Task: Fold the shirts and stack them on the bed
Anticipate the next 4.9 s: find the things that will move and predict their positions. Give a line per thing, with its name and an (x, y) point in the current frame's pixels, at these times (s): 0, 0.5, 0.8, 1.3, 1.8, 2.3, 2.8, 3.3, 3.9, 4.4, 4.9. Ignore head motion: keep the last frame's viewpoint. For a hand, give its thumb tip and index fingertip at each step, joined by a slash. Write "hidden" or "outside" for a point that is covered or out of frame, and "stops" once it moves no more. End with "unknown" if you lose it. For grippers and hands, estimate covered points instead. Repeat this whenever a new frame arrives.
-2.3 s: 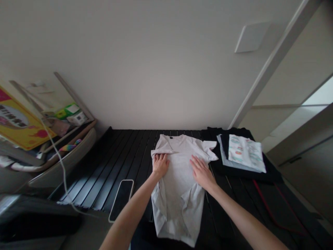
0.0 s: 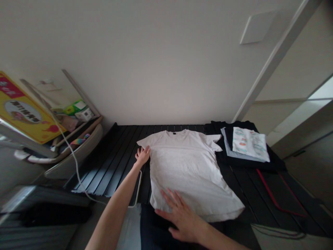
plain white T-shirt: (185, 172) (186, 172) (194, 172) (192, 170) (196, 172) (188, 177) (187, 176) (186, 176) (184, 172) (181, 172) (183, 174)
left hand: (149, 149)/(148, 147) (155, 144)/(153, 139) (179, 147)/(180, 142) (184, 158)/(185, 153) (179, 178)/(178, 165) (178, 181)/(177, 168) (177, 182)/(177, 170) (177, 183)/(177, 170) (176, 183)/(177, 170) (176, 214)/(178, 192) (165, 210)/(179, 198)
right hand: (173, 232)/(157, 211) (165, 237)/(155, 204) (178, 246)/(169, 211) (204, 186)/(203, 172) (208, 152)/(212, 150) (172, 151)/(172, 146) (180, 145)/(183, 141) (174, 135)/(173, 131) (194, 170)/(190, 162) (197, 207)/(189, 198) (216, 213)/(193, 203)

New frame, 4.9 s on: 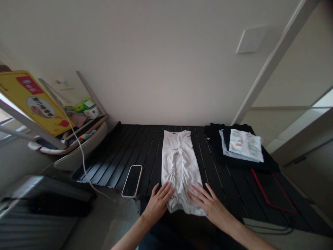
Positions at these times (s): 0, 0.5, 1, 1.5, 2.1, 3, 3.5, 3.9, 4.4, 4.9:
plain white T-shirt: (181, 169) (186, 188) (183, 175) (184, 175) (231, 156) (244, 139) (242, 134) (227, 151) (231, 156) (236, 157)
black garment with white tag: (244, 164) (244, 164) (244, 164) (244, 164) (244, 164) (244, 164) (220, 144) (201, 158) stops
plain black garment: hidden hidden hidden hidden hidden hidden (261, 161) (223, 176) (228, 182) (237, 186)
left hand: (162, 200)/(176, 190) (174, 199)/(173, 206) (173, 166)/(172, 156) (175, 173)/(174, 165) (218, 150)/(217, 137) (200, 167)/(197, 157) (198, 166)/(196, 157) (191, 165)/(189, 155) (219, 182)/(222, 175) (222, 185)/(226, 180)
right hand: (209, 205)/(188, 195) (206, 195)/(204, 196) (188, 165)/(189, 156) (190, 172)/(189, 163) (239, 148)/(229, 140) (227, 155)/(233, 144) (229, 146)/(228, 142) (230, 173)/(221, 166) (234, 181)/(229, 174) (253, 184)/(246, 180)

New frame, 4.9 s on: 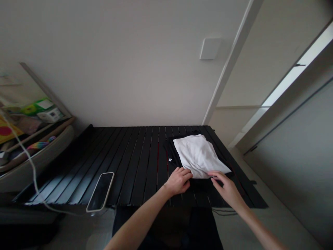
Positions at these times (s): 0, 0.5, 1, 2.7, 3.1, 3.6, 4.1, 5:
plain white T-shirt: (199, 156) (199, 155) (199, 154) (6, 144) (79, 154) (72, 172) stops
black garment with white tag: (174, 157) (176, 156) (175, 156) (61, 149) (101, 153) (101, 157) stops
plain black garment: (200, 183) (203, 183) (205, 184) (161, 159) (141, 146) (116, 137) (83, 134) (85, 144)
left hand: (189, 183)/(193, 178) (195, 180)/(196, 181) (197, 182)/(203, 177) (36, 103)/(43, 104) (94, 132)/(94, 127) (103, 133)/(106, 135) (86, 139)/(86, 132) (82, 160)/(74, 149)
right hand: (212, 178)/(208, 175) (211, 179)/(207, 176) (211, 176)/(207, 175) (158, 169)/(159, 174) (131, 137)/(132, 139) (136, 133)/(138, 134) (143, 160)/(144, 159) (163, 180)/(162, 178)

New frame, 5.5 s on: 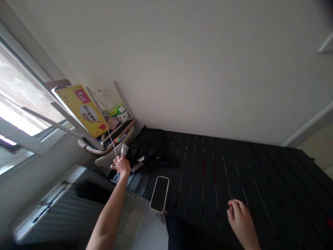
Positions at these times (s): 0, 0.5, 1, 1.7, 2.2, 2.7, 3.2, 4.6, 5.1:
patterned baby shirt: (123, 152) (214, 179) (235, 201) (265, 237) outside (275, 222) (242, 190) (229, 176) (230, 176)
left hand: (124, 157)/(126, 155) (192, 161)/(196, 157) (229, 214)/(230, 202) (229, 209)/(234, 207) (240, 213)/(234, 204) (194, 182)/(200, 185) (199, 145)/(202, 140) (204, 191)/(205, 179) (206, 193)/(206, 180)
right hand: (229, 208)/(228, 205) (230, 208)/(232, 198) (247, 211)/(240, 205) (275, 218)/(262, 212) (288, 247)/(289, 243) (282, 209)/(271, 206) (265, 156)/(261, 145) (244, 212)/(244, 194) (245, 216)/(246, 198)

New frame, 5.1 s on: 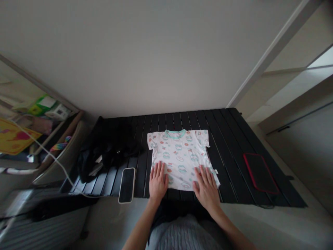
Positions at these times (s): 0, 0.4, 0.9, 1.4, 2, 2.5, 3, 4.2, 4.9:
patterned baby shirt: (180, 158) (182, 161) (183, 162) (191, 163) (192, 162) (190, 162) (192, 163) (188, 164) (186, 164)
left hand: (166, 176)/(165, 164) (166, 180)/(167, 168) (154, 150)/(153, 145) (171, 140)/(172, 136) (178, 154)/(178, 145) (171, 150)/(172, 142) (178, 143)/(176, 138) (164, 188)/(168, 184) (182, 175)/(179, 163)
right hand: (195, 183)/(195, 169) (182, 190)/(174, 176) (164, 211)/(155, 190) (180, 204)/(178, 185) (176, 200)/(170, 186) (174, 199)/(167, 187) (181, 198)/(174, 186) (199, 169)/(195, 165) (186, 145)/(187, 135)

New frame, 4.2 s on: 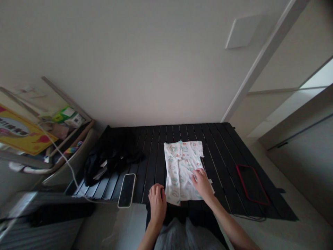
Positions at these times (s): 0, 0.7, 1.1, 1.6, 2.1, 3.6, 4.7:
patterned baby shirt: (185, 171) (182, 171) (179, 171) (177, 170) (177, 175) (176, 171) (218, 133)
left hand: (162, 192)/(165, 188) (178, 181)/(176, 169) (178, 182)/(174, 169) (172, 184)/(170, 172) (166, 209)/(172, 200) (167, 176)/(165, 162) (217, 146)/(217, 134)
right hand: (194, 176)/(191, 173) (183, 153)/(184, 144) (186, 168)/(185, 159) (186, 196)/(184, 195) (197, 207)/(185, 197) (184, 174)/(181, 166) (223, 140)/(220, 134)

